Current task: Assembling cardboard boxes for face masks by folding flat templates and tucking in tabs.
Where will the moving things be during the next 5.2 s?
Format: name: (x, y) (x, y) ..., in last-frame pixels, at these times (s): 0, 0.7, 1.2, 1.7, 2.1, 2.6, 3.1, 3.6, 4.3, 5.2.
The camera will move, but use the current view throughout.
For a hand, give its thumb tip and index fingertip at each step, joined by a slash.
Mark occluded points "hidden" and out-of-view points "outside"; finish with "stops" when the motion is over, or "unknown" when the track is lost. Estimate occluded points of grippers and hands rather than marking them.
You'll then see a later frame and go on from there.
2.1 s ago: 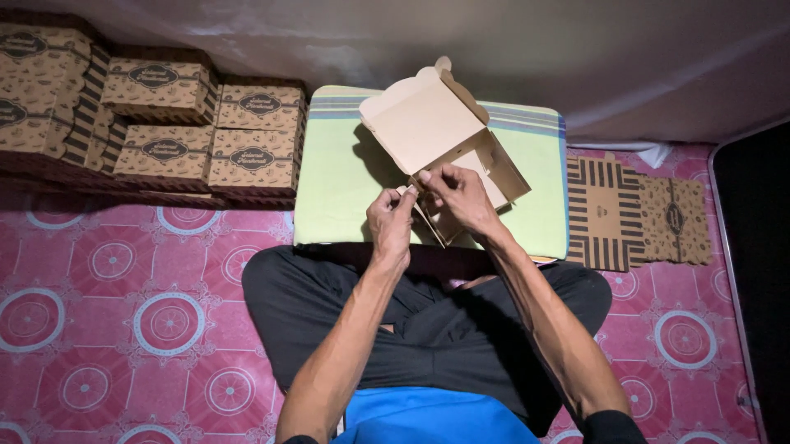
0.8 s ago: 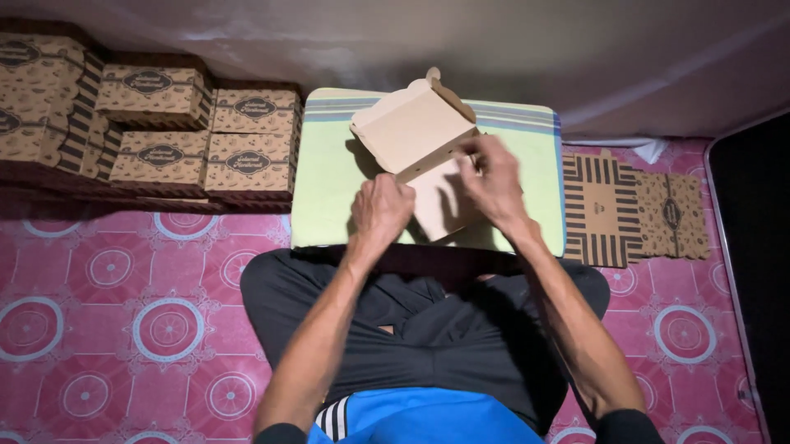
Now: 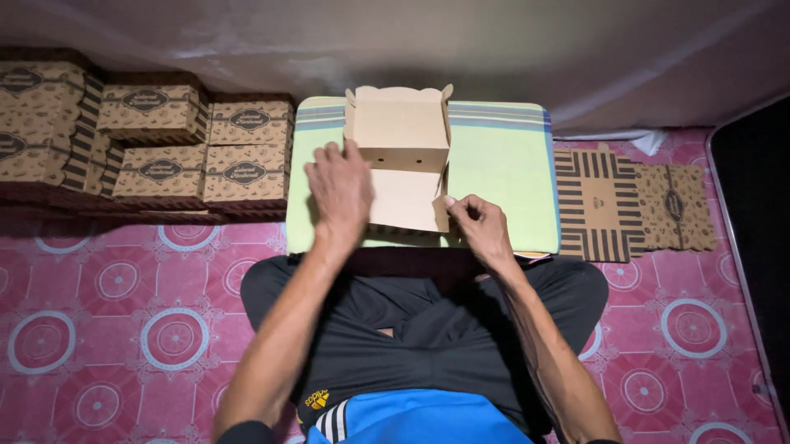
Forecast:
left hand: (364, 172)/(355, 153) (448, 211)/(434, 204) (443, 208)/(430, 219) (437, 212)/(428, 223) (434, 216)/(426, 230) (429, 213)/(424, 228) (435, 214)/(428, 222) (426, 221)/(419, 228) (419, 227)/(415, 229) (434, 175)/(434, 185)
right hand: (448, 205)/(451, 219) (445, 189)/(452, 197) (447, 193)/(450, 204) (456, 217)/(459, 217) (448, 221)/(452, 217) (445, 222)/(449, 218) (441, 224)/(446, 223) (441, 224)/(443, 228) (443, 234)/(435, 232) (451, 195)/(450, 193)

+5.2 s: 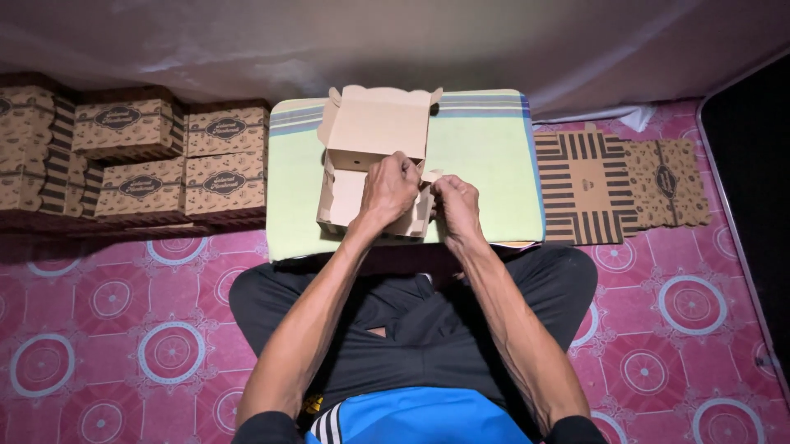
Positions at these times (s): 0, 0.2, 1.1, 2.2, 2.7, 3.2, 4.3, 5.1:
left hand: (414, 171)/(415, 181) (407, 174)/(410, 182) (408, 183)/(409, 190) (412, 187)/(413, 190) (409, 182)/(413, 185) (395, 180)/(398, 187) (336, 177)/(333, 179) (338, 219)/(328, 215)
right hand: (433, 189)/(432, 188) (431, 186)/(430, 188) (422, 183)/(427, 191) (421, 185)/(431, 192) (422, 180)/(428, 191) (408, 179)/(425, 195) (423, 162)/(427, 167) (428, 212)/(437, 204)

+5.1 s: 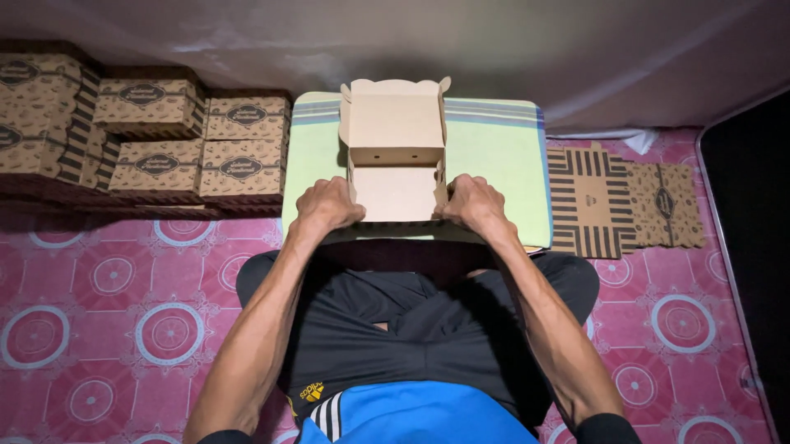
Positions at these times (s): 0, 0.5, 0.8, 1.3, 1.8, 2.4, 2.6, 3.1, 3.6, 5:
brown cardboard box with lid: (395, 155) (396, 155) (399, 161) (401, 156) (401, 162) (429, 184) (433, 181) (435, 172) (440, 172) (421, 182)
left hand: (353, 214)/(342, 209) (350, 214)/(346, 218) (363, 184)/(350, 190) (357, 176)/(357, 175) (360, 177)/(356, 181) (335, 169)/(346, 174) (345, 173)/(350, 162) (340, 177)/(356, 167) (356, 181)/(362, 159) (351, 145)/(363, 124)
right hand: (444, 214)/(452, 207) (439, 215)/(448, 213) (430, 184)/(457, 183) (445, 170)/(453, 161) (445, 171)/(450, 174) (470, 164)/(475, 159) (468, 164)/(475, 153) (386, 211)/(392, 190) (383, 198)/(375, 189) (464, 136)/(463, 129)

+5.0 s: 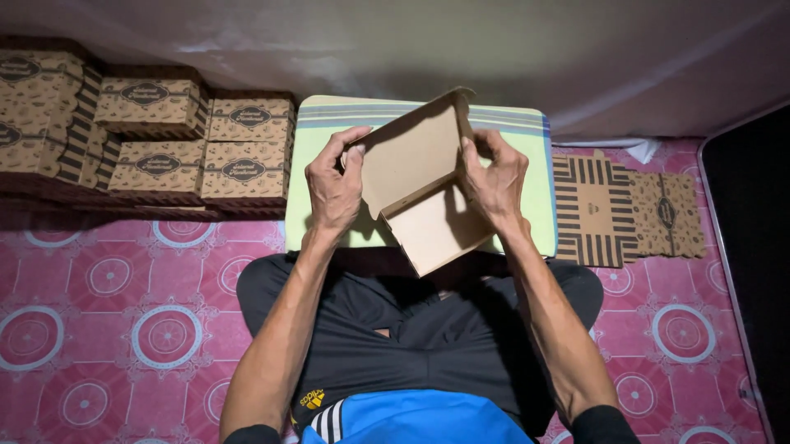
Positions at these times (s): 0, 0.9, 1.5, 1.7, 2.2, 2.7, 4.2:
left hand: (355, 147)/(368, 126) (380, 146)/(366, 123) (368, 168)/(363, 168) (364, 166)/(361, 168) (354, 162)/(340, 136) (358, 167)/(364, 136) (450, 122)/(471, 107)
right hand: (468, 140)/(467, 133) (386, 130)/(377, 123) (376, 148)/(369, 143) (376, 150)/(368, 145) (377, 150)/(364, 145) (455, 114)/(468, 87) (481, 135)/(482, 131)

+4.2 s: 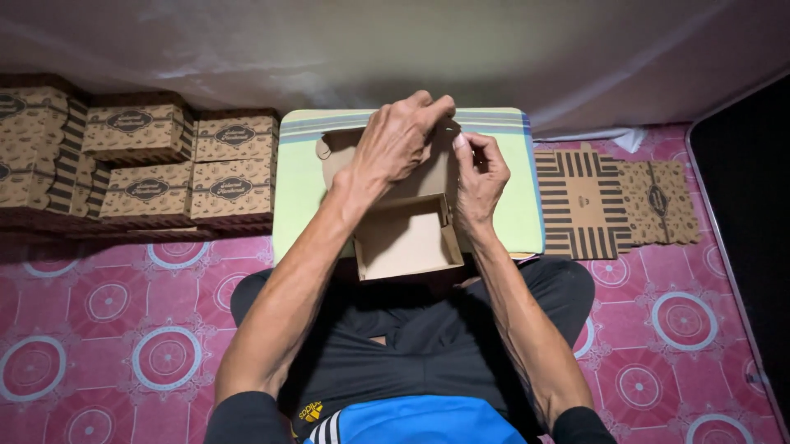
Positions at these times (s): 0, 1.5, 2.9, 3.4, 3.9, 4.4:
left hand: (428, 130)/(446, 114) (434, 131)/(434, 119) (421, 139)/(424, 135) stops
right hand: (457, 140)/(458, 136) (448, 132)/(448, 135) (440, 129)/(454, 120) (442, 131)/(454, 122) (438, 132)/(449, 124) (437, 129)/(444, 124)

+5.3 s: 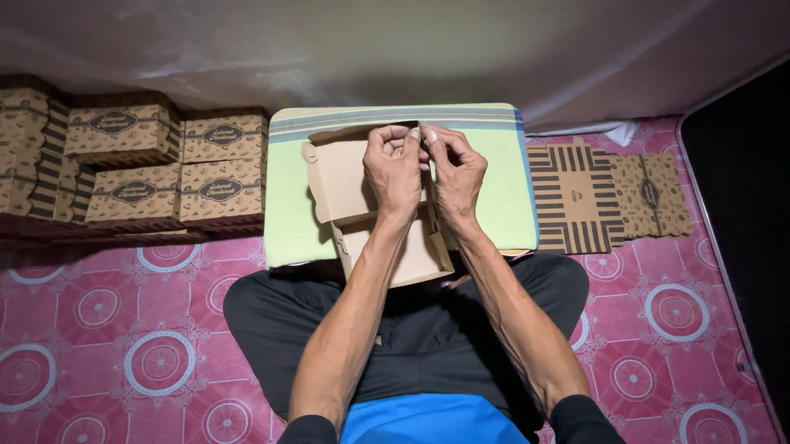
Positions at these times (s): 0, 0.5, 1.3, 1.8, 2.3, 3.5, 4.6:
brown cardboard box with lid: (380, 206) (379, 210) (391, 199) (389, 193) (398, 184) (403, 177) (403, 202)
left hand: (414, 133)/(405, 131) (402, 141)/(402, 136) (321, 153)/(308, 109) (329, 150)/(334, 115) (332, 135)/(334, 104) (345, 134)/(345, 101) (346, 194)/(354, 169)
right hand: (427, 134)/(424, 129) (416, 131)/(418, 126) (445, 123)/(441, 106) (446, 128)/(435, 114) (459, 117)/(450, 98) (463, 125)/(456, 115) (455, 186)/(451, 175)

